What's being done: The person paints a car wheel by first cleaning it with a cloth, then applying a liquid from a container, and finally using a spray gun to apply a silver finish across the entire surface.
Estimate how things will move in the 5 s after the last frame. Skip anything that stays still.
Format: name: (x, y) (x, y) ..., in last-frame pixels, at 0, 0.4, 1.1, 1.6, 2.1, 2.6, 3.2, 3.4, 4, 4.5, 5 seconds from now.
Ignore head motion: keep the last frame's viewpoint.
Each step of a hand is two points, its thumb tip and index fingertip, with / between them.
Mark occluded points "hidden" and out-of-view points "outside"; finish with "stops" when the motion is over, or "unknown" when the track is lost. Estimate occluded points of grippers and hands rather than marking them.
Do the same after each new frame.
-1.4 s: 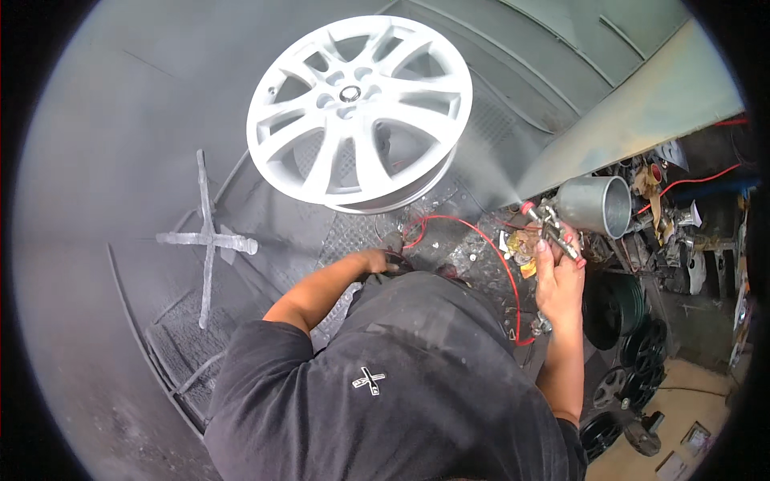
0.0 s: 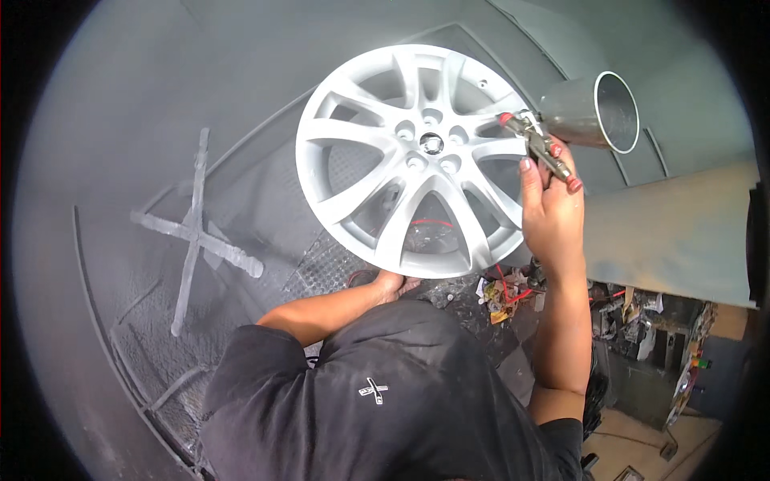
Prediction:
silver alloy car wheel: (421, 156) (433, 158) (432, 156) (428, 153) (424, 143) (434, 130) stops
metal paint spray gun with cup: (558, 135) (623, 212) (617, 185) (560, 45) (608, 126) (558, 193) (489, 115) (497, 87) (572, 107) (539, 56) (593, 119)
left hand: (413, 256)/(421, 262) (424, 261)/(430, 264) (402, 259)/(412, 262) (409, 291)/(408, 290) (330, 197)/(335, 194) (415, 259)/(422, 263) (408, 250)/(408, 241) (408, 251)/(408, 238) (348, 198)/(351, 198) (376, 227)/(380, 227) (389, 252)/(392, 253)
right hand: (531, 163)/(535, 139) (599, 239)/(602, 223) (593, 202)/(596, 202) (539, 69)/(544, 90) (593, 145)/(599, 158) (555, 220)/(549, 209) (478, 144)/(476, 136) (483, 114)/(485, 101) (554, 120)/(558, 108) (524, 77)/(527, 89) (579, 139)/(584, 147)

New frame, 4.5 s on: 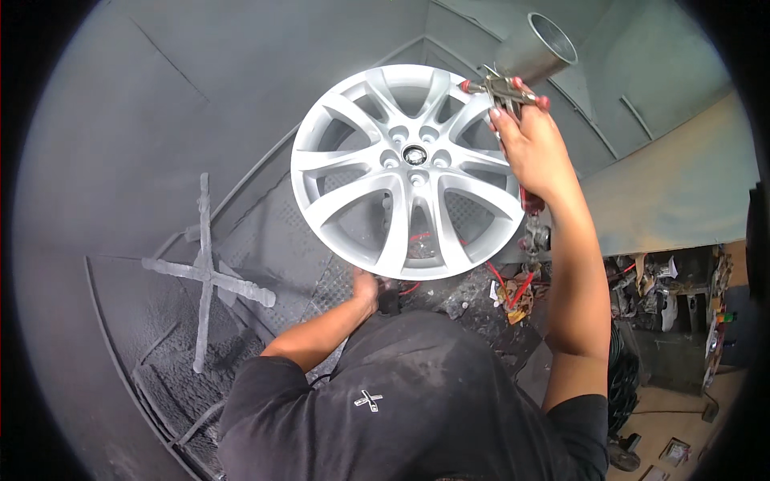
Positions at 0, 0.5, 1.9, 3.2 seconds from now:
metal paint spray gun with cup: (515, 82) (585, 144) (570, 298) (532, 273)
left hand: (375, 263)/(379, 260) (391, 285)/(394, 284) (392, 288)/(396, 280) (427, 335)/(423, 327)
right hand: (499, 114)/(505, 124) (570, 172)/(576, 177) (553, 325)/(553, 306) (525, 289)/(522, 279)

